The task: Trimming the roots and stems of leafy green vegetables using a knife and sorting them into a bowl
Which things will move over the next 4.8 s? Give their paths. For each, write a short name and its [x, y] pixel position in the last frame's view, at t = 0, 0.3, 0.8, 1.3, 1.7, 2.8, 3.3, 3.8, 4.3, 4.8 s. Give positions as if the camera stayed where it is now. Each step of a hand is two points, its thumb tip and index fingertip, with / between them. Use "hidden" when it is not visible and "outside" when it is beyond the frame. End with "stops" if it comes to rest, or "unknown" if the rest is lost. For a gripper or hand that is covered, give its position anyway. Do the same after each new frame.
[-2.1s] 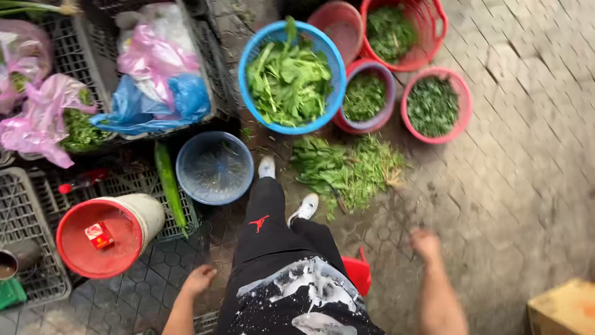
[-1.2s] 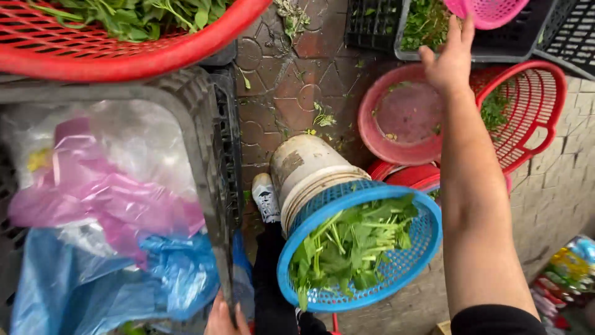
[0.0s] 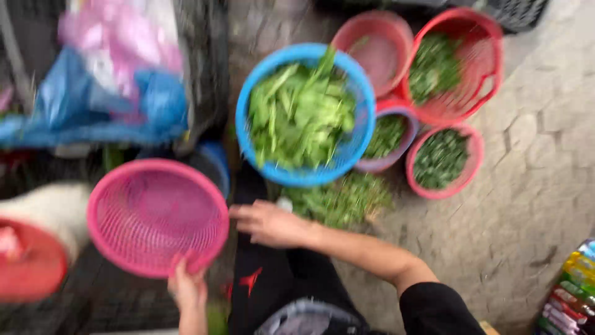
pink plastic colander: [158, 218] [161, 226] [176, 182] stops
bunch of leafy greens: hidden hidden hidden [322, 111] [323, 126] [228, 191] [183, 185] [178, 185] [165, 186] [172, 187]
left hand: [186, 258]/[178, 253] [187, 256]/[179, 256] [245, 199]/[238, 185] [306, 123]/[277, 94] [273, 133]/[270, 110] [186, 254]/[161, 204] [164, 203]/[153, 193] [163, 217]/[158, 214] [170, 199]/[161, 191] [165, 208]/[154, 205]
right hand: [253, 241]/[236, 227] [310, 241]/[311, 226] [332, 115]/[356, 135] [311, 131]/[331, 120] [327, 155]/[349, 140] [229, 203]/[241, 175] [198, 185]/[207, 165] [205, 218]/[195, 216] [186, 205]/[185, 198] [217, 189]/[221, 180]

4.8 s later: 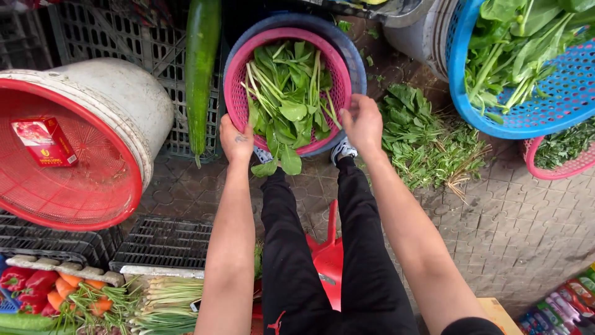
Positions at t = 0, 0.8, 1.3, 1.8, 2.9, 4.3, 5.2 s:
bunch of leafy greens: [286, 98] [286, 98] [286, 91] [297, 87] outside hidden hidden
bunch of leafy greens: hidden hidden hidden hidden outside [300, 87] [299, 97]
left hand: [249, 124]/[234, 117] [247, 126]/[229, 118] [254, 137]/[245, 125] [278, 106]/[244, 91] outside [285, 124]/[264, 99] [275, 135]/[256, 114]
right hand: [339, 112]/[349, 100] [324, 167]/[317, 148] [319, 116]/[326, 92] [315, 118]/[326, 85] [575, 78]/[583, 63] [326, 102]/[328, 92] [339, 144]/[343, 127]

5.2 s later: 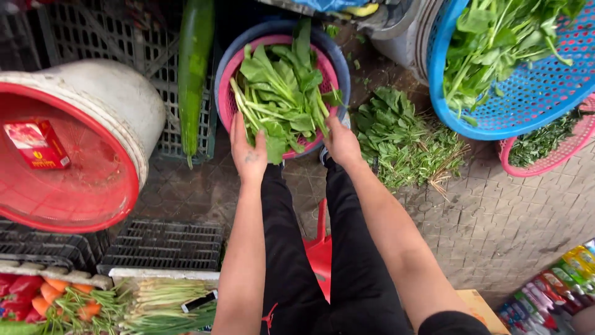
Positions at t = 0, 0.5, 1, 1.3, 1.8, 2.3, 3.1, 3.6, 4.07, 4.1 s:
bunch of leafy greens: hidden hidden hidden [471, 24] [512, 27] outside outside [295, 99] [284, 88] [284, 89]
left hand: [261, 132]/[240, 112] [248, 150]/[228, 134] [517, 15]/outside [498, 2]/outside [484, 11]/outside [523, 28]/outside [418, 159]/[408, 137] [258, 129]/[253, 110] [254, 125]/[224, 103] [251, 127]/[222, 107]
right hand: [323, 140]/[326, 123] [310, 168]/[310, 144] [560, 18]/[544, 33] [518, 10]/[503, 21] [557, 50]/[577, 36] outside outside [309, 137]/[315, 107] [318, 87]/[362, 65] [318, 86]/[365, 67]

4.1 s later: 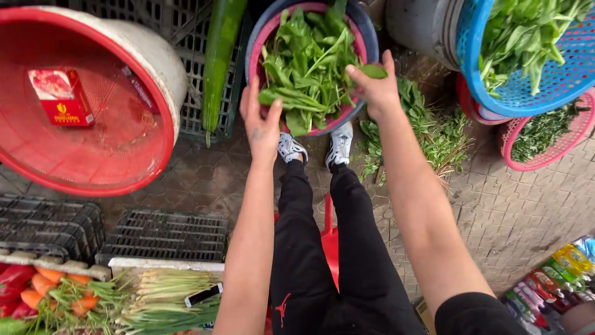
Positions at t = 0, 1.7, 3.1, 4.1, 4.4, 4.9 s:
pink plastic colander: [308, 69] [308, 69] [339, 130] [400, 225] [391, 189] [410, 161]
bunch of leafy greens: [309, 69] [293, 93] [338, 117] [385, 189] [402, 198] [391, 129]
left hand: [278, 102]/[252, 78] [302, 158]/[287, 152] [299, 250]/[281, 233] [374, 262]/[325, 223] [352, 327]/[284, 299] [291, 178]/[270, 147]

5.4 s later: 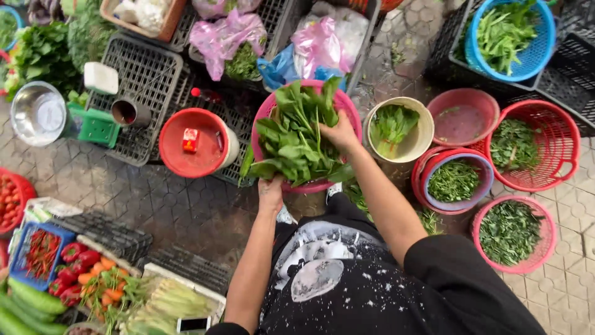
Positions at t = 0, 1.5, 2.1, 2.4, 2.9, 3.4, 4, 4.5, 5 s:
pink plastic colander: [307, 136] [294, 143] [268, 146] [262, 139] [270, 136] [267, 134] [274, 137] [283, 146] [248, 157]
bunch of leafy greens: [299, 133] [273, 151] [256, 150] [256, 143] [260, 133] [261, 131] [274, 135] [280, 141] [242, 160]
left hand: [285, 170]/[280, 162] [276, 181]/[269, 176] [255, 185]/[248, 187] [253, 186]/[246, 183] [258, 178]/[251, 175] [257, 171]/[252, 167] [276, 169]/[272, 164] [270, 184]/[265, 186] [253, 196]/[250, 200]
right hand: [311, 125]/[327, 114] [273, 144]/[283, 108] [268, 149]/[272, 129] [293, 143]/[302, 127] [296, 123]/[295, 116] [275, 128]/[283, 101] [505, 74]/[523, 65] [333, 174]/[338, 145] [253, 170]/[239, 165]

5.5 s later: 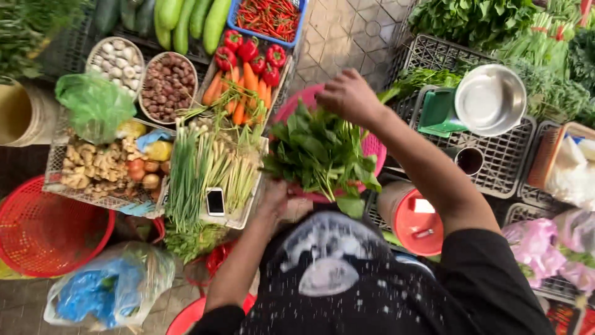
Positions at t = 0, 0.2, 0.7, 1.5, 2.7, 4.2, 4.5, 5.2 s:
pink plastic colander: [328, 144] [332, 83] outside outside outside outside outside outside
bunch of leafy greens: [321, 152] [325, 91] outside outside outside outside outside outside
left hand: [298, 176]/[298, 175] [300, 110]/[301, 110] outside outside outside outside outside outside
right hand: [322, 106]/[326, 100] [344, 19]/[354, 10] outside outside outside outside outside outside

